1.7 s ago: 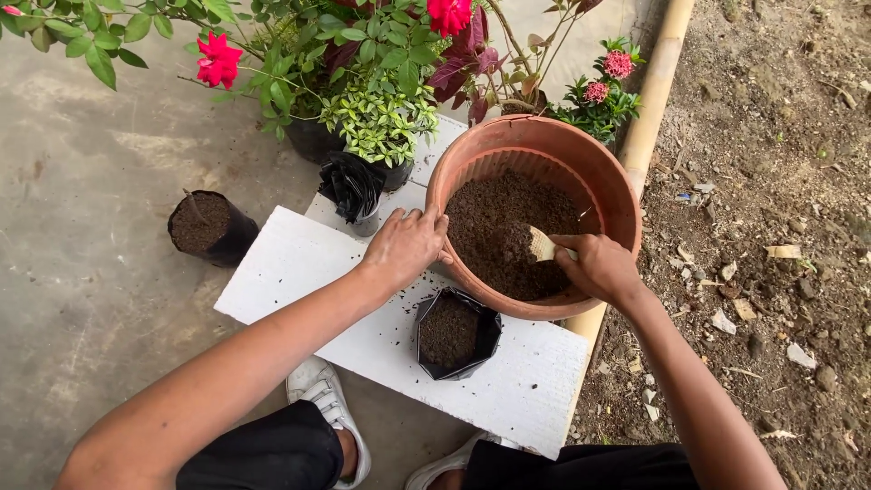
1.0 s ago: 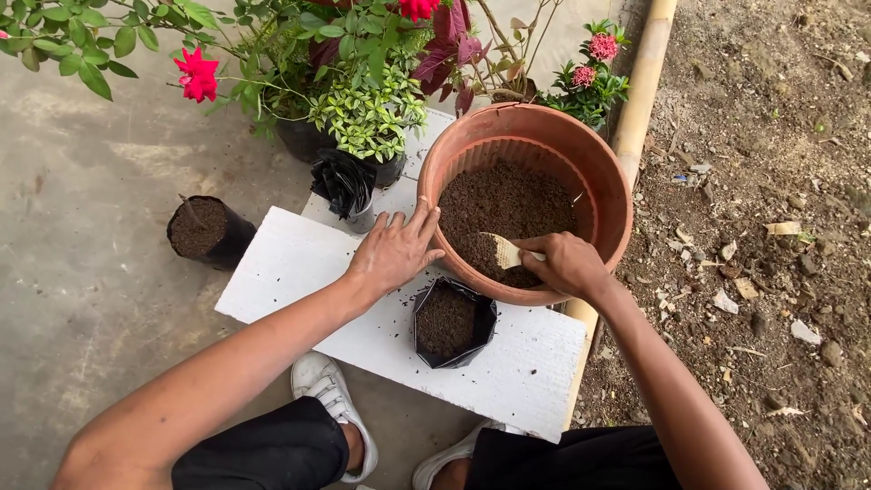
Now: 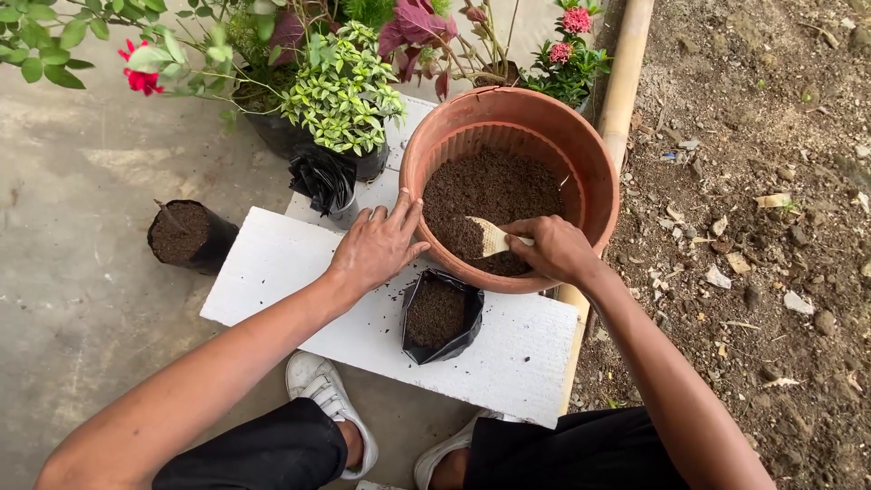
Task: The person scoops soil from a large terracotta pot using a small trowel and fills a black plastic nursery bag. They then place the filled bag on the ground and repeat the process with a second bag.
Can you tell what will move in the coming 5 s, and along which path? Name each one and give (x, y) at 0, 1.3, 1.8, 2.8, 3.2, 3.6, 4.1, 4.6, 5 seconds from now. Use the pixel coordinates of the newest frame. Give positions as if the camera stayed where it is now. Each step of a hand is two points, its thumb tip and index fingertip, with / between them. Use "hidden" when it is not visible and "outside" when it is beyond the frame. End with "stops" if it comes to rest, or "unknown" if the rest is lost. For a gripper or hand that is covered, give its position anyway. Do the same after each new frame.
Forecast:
cream plastic scoop: (494, 238) (496, 239) (495, 242) (478, 302) (460, 292) (451, 321) (457, 307) (444, 306) (457, 317)
left hand: (425, 243)/(416, 204) (425, 243)/(416, 208) (425, 243)/(415, 209) (426, 248)/(421, 213) (429, 289)/(427, 271) (423, 293)/(427, 288) (414, 278)/(416, 268) (413, 287)/(418, 287) (407, 287)/(414, 288)
right hand: (513, 244)/(505, 240) (513, 245)/(508, 244) (513, 246)/(502, 242) (510, 317)/(499, 296) (506, 337)/(477, 301) (491, 334)/(478, 325) (499, 325)/(487, 312) (477, 327)/(465, 307) (505, 331)/(487, 320)

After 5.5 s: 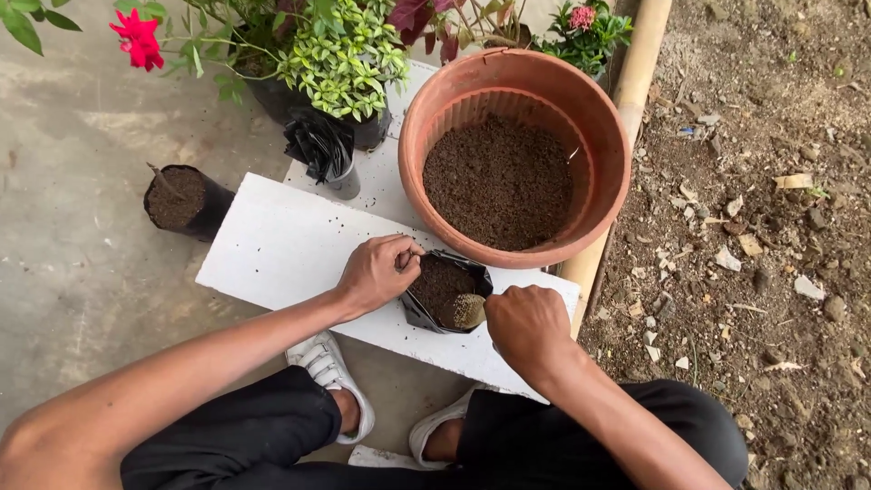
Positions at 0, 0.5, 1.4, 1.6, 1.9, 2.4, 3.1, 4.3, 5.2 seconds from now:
cream plastic scoop: (471, 310) (460, 288) (450, 294) (455, 291) (459, 265) (448, 293) (510, 261) (493, 203) (503, 216)
left hand: (412, 258)/(418, 261) (413, 260)/(418, 265) (421, 274)/(408, 264) (420, 276)/(403, 257) (396, 315)/(415, 251) (411, 291)/(417, 264) (412, 255)/(423, 232) (421, 251)/(423, 226) (424, 252)/(425, 213)
right hand: (516, 315)/(511, 324) (502, 309)/(481, 297) (482, 309)/(477, 300) (483, 308)/(479, 299) (495, 280)/(486, 254) (484, 305)/(474, 284) (559, 285)/(552, 276) (517, 199)/(507, 200) (530, 224)/(520, 222)

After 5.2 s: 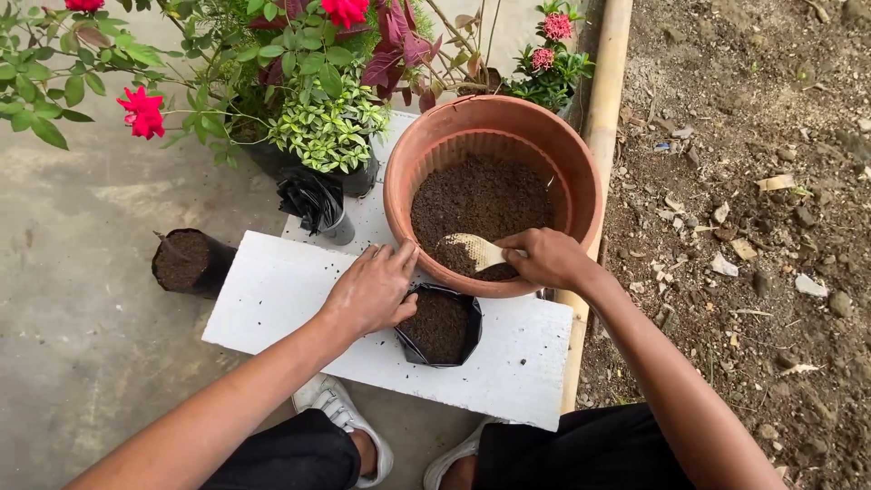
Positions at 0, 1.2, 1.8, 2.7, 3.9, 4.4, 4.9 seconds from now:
cream plastic scoop: (483, 252) (455, 303) (457, 325) (441, 311) (462, 315) (464, 321) (464, 331)
left hand: (409, 295)/(407, 257) (411, 315)/(416, 254) (406, 320)/(421, 266) (407, 307)/(415, 275) (445, 364)/(437, 371) (446, 327)/(433, 329) (405, 316)/(410, 291)
right hand: (509, 258)/(501, 255) (503, 321)/(479, 308) (483, 336)/(480, 323) (464, 326)/(465, 309) (505, 311)/(490, 309) (505, 313)/(490, 311) (500, 340)/(478, 335)

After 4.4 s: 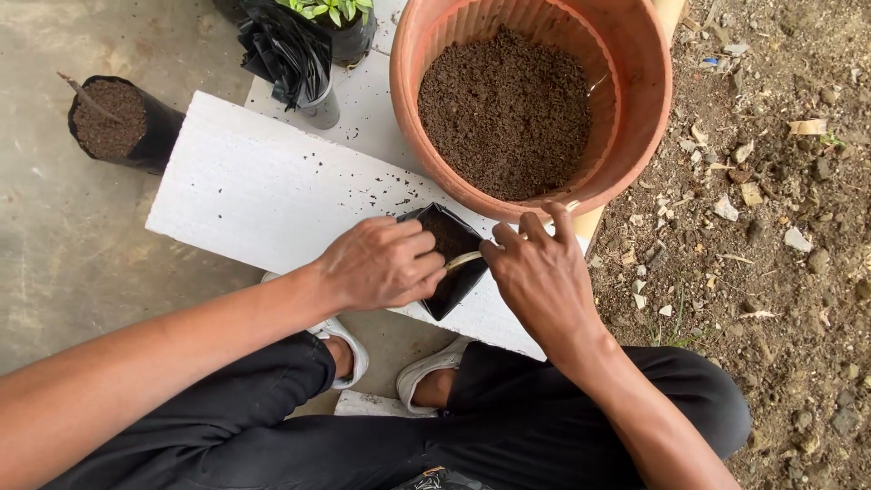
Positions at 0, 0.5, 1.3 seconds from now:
cream plastic scoop: (464, 259) (464, 271) (447, 279)
left hand: (444, 266)/(426, 264) (393, 243)/(401, 212) (394, 243)/(405, 211)
right hand: (516, 256)/(497, 250) (507, 289)/(478, 276) (478, 292)/(472, 297)

